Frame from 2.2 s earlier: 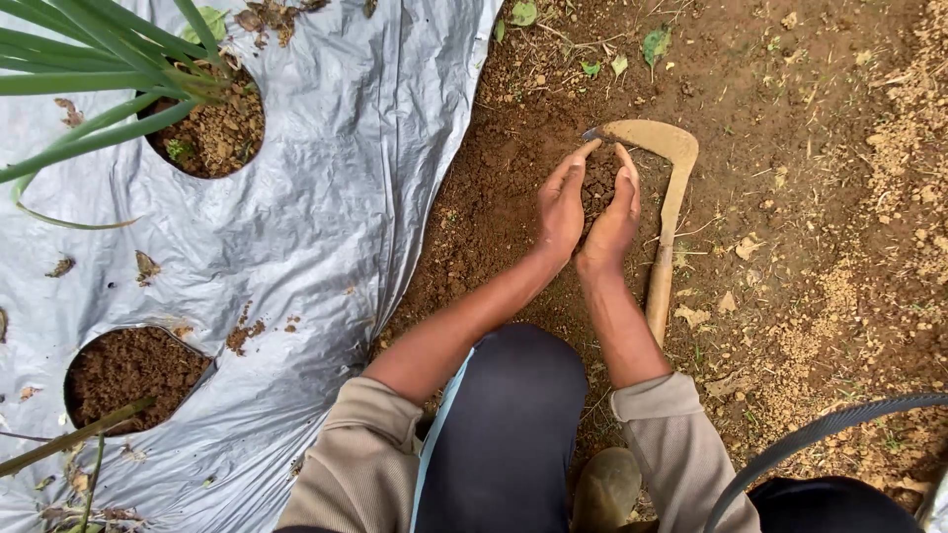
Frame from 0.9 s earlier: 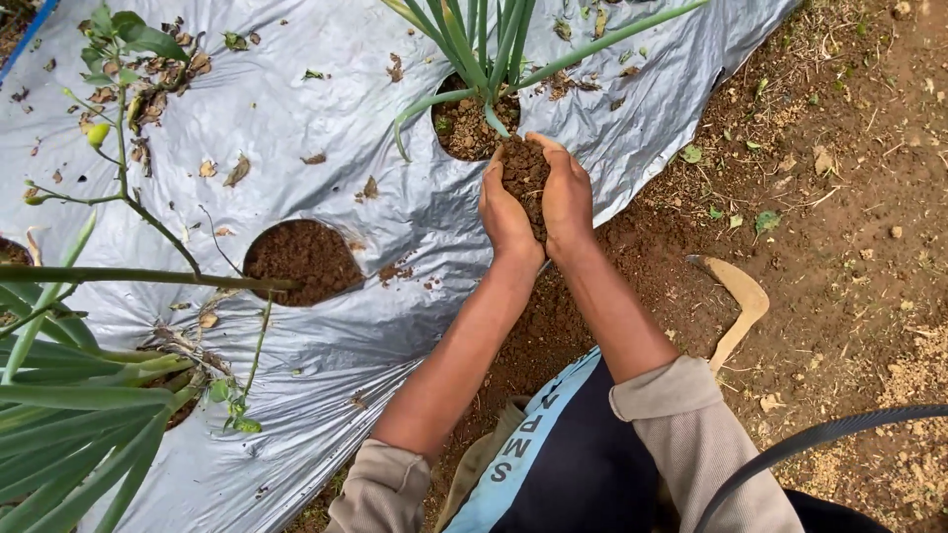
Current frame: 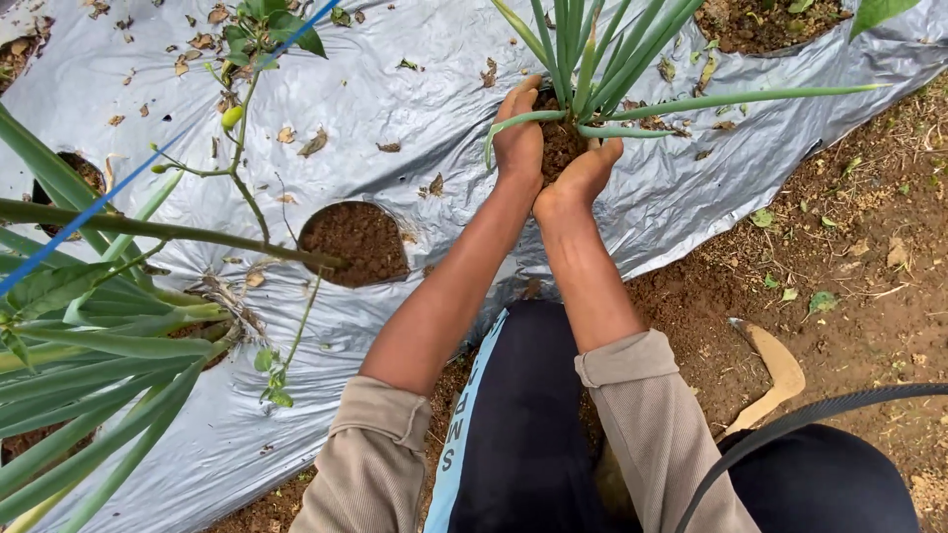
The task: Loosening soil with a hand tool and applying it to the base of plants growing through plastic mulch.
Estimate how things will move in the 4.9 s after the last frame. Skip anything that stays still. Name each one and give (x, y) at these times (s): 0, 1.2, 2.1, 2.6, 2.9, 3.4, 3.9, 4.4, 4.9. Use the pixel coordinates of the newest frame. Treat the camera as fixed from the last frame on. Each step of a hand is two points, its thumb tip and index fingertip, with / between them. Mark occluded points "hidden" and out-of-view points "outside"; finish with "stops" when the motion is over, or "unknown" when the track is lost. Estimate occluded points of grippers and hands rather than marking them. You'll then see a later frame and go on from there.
handful of brown soil: (558, 145) (558, 164) (562, 152) (556, 147) (568, 164) (577, 155) (573, 152) (553, 130) (555, 133)
left hand: (530, 93)/(540, 76) (520, 177)/(526, 147) (513, 163)/(528, 152) (527, 178)/(529, 127) (566, 183)/(564, 133) (588, 186)/(566, 126) (584, 178)/(555, 110) (575, 196)/(581, 148) (582, 194)/(585, 148)
right hand: (615, 138)/(579, 104) (552, 276)/(529, 232) (516, 204)/(527, 158) (543, 209)/(539, 160) (586, 185)/(578, 132) (603, 164)/(589, 115) (611, 195)/(607, 188) (590, 220)/(582, 166) (616, 152)/(614, 153)

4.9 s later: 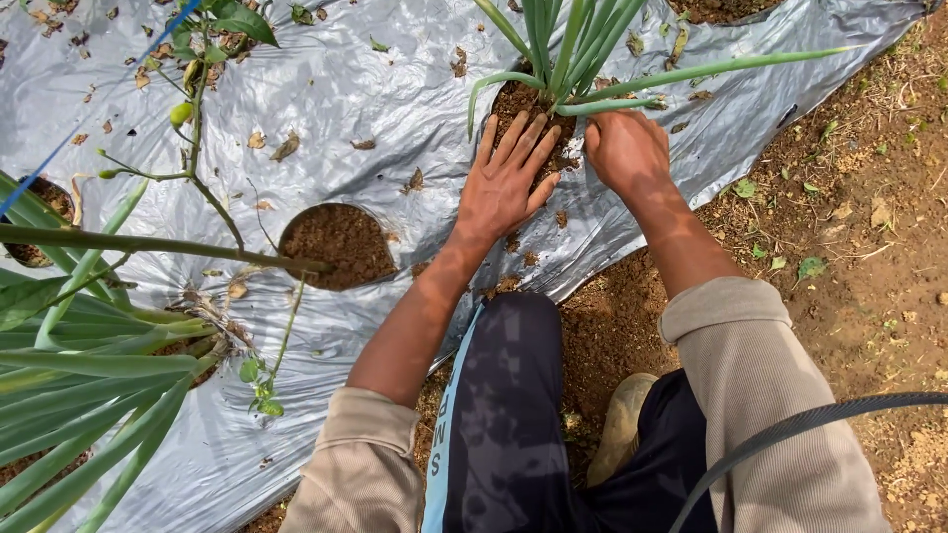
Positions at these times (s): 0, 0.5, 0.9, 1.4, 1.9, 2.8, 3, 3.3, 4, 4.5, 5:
sickle with wooden handle: (757, 352) (757, 352) (757, 352) (757, 352) (757, 352) (757, 352) (757, 352) (757, 352) (757, 352) (757, 352) (888, 512)
left hand: (562, 173)/(561, 126) (563, 177)/(557, 126) (564, 176)/(557, 128) (561, 172)/(559, 127) (514, 190)/(512, 149) (617, 300)/(638, 264) (594, 234)/(592, 184) (647, 279)/(663, 243) (510, 290)/(470, 265) (586, 303)/(569, 272) (608, 370)/(634, 328)
right hand: (593, 129)/(591, 131) (587, 103)/(583, 110) (653, 69)/(659, 77) (584, 195)/(603, 200) (571, 184)/(557, 146) (747, 312)/(730, 284) (808, 365)/(797, 337) (751, 340)/(736, 316) (692, 317)/(671, 301) (765, 376)/(776, 396) (750, 429)/(752, 431)

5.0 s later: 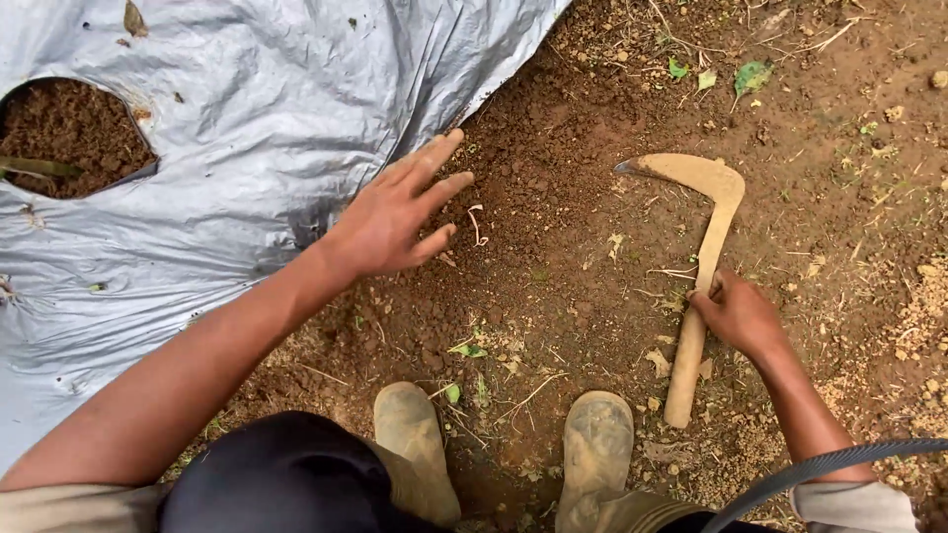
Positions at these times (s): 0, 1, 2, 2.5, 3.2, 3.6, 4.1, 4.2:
sickle with wooden handle: (711, 252) (699, 219) (677, 155) (678, 152) (694, 169) (657, 165) (687, 123) (662, 157)
left hand: (453, 235)/(475, 170) (552, 212)/(551, 177) (548, 211)/(535, 163) stops
right hand: (690, 295)/(697, 299) (678, 253)/(679, 242) (654, 189)/(658, 179) (654, 186)/(657, 175) (677, 202)/(677, 190) (645, 199)/(643, 190) (661, 168)/(661, 157) (649, 194)/(648, 183)

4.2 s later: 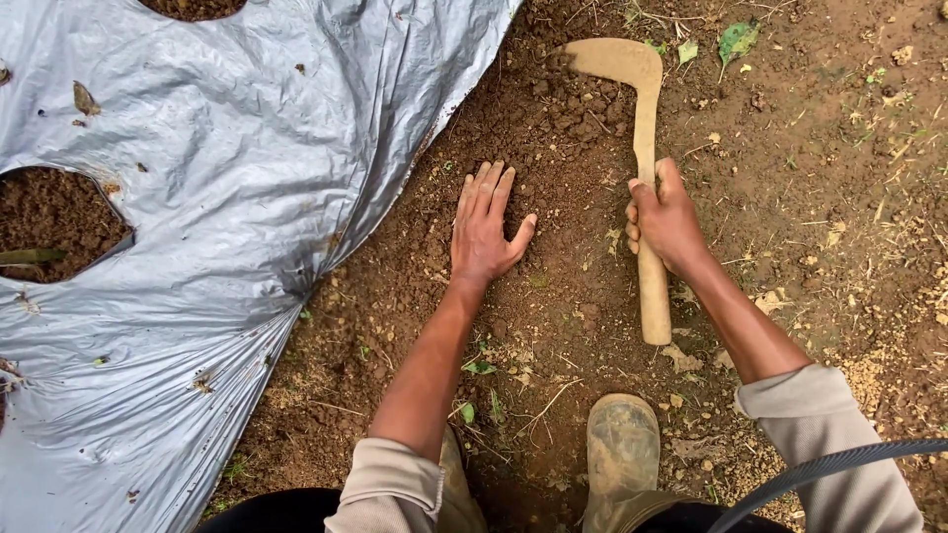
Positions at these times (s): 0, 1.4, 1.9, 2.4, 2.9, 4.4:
sickle with wooden handle: (644, 148) (652, 171) (664, 170) (635, 154) (651, 127) (658, 167)
right hand: (637, 188)/(635, 176) (652, 207)/(650, 196) (656, 204)/(657, 193) (629, 197)/(630, 181) (635, 174)/(640, 160) (653, 208)/(652, 191)

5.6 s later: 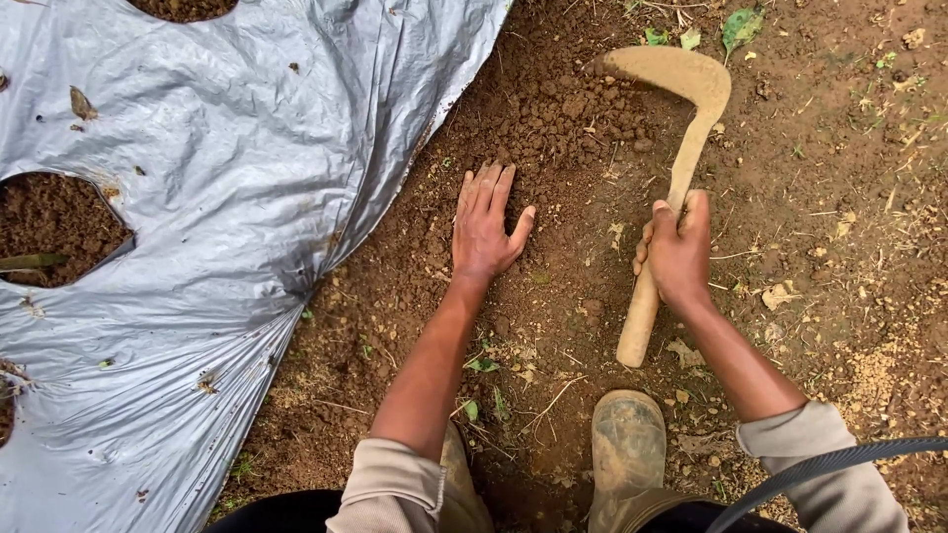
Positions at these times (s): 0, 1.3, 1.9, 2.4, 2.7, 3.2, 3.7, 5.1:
sickle with wooden handle: (686, 163) (666, 174) (638, 186) (626, 165) (711, 125) (512, 241) stops
handful of brown soil: hidden hidden hidden hidden hidden (553, 127) (548, 110) outside
left hand: (533, 211)/(513, 171) (533, 211)/(512, 170) (532, 210)/(511, 170) (532, 210)/(510, 169) (533, 210)/(511, 169) (531, 190)/(505, 156) (545, 124)/(531, 92) outside
right hand: (662, 211)/(666, 196) (653, 214)/(655, 200) (625, 218)/(623, 206) (617, 198)/(616, 183) (695, 165)/(700, 150) (620, 137)/(632, 106) (565, 121)/(561, 91) outside

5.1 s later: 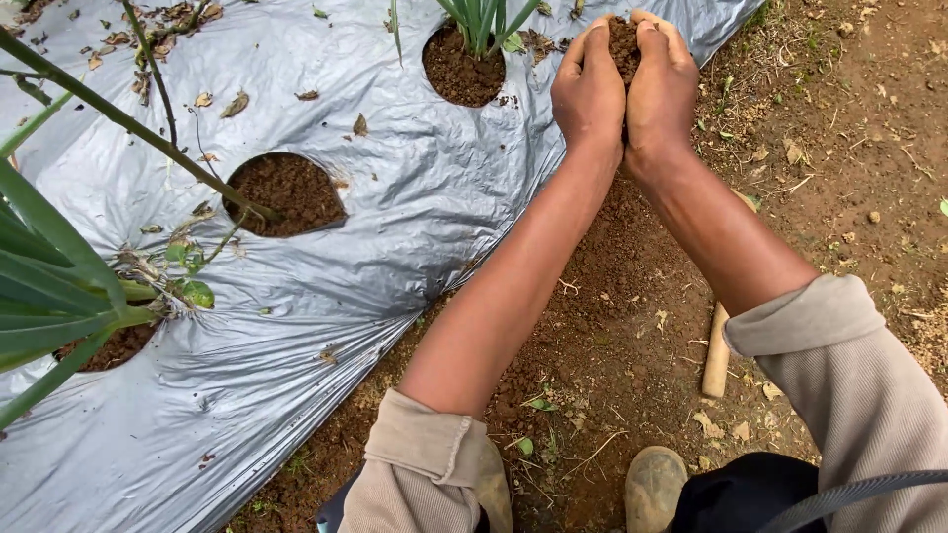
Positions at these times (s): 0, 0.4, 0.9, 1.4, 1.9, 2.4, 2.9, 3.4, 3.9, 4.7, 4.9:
handful of brown soil: (624, 46) (534, 56) (484, 68) (455, 75) (450, 40) (455, 49) (472, 71) (458, 53) (477, 64) (474, 65) (482, 69)
left hand: (600, 31)/(615, 22) (506, 48)/(528, 50) (463, 67)/(475, 60) (435, 75)/(439, 61) (430, 33)/(432, 15) (459, 47)/outside (449, 101)/(445, 79) (441, 96)/(444, 89) (453, 93)/(451, 84) (485, 111)/(480, 101) (489, 109)/(487, 89)
right hand: (644, 33)/(628, 12) (557, 42)/(542, 40) (493, 47)/(487, 58) (468, 59)/(449, 57) (464, 26)/(450, 6) (479, 57)/(454, 23) (499, 164)/(465, 123) (482, 124)/(454, 79) (499, 128)/(499, 73) (501, 85)/(490, 53) (524, 88)/(513, 61)

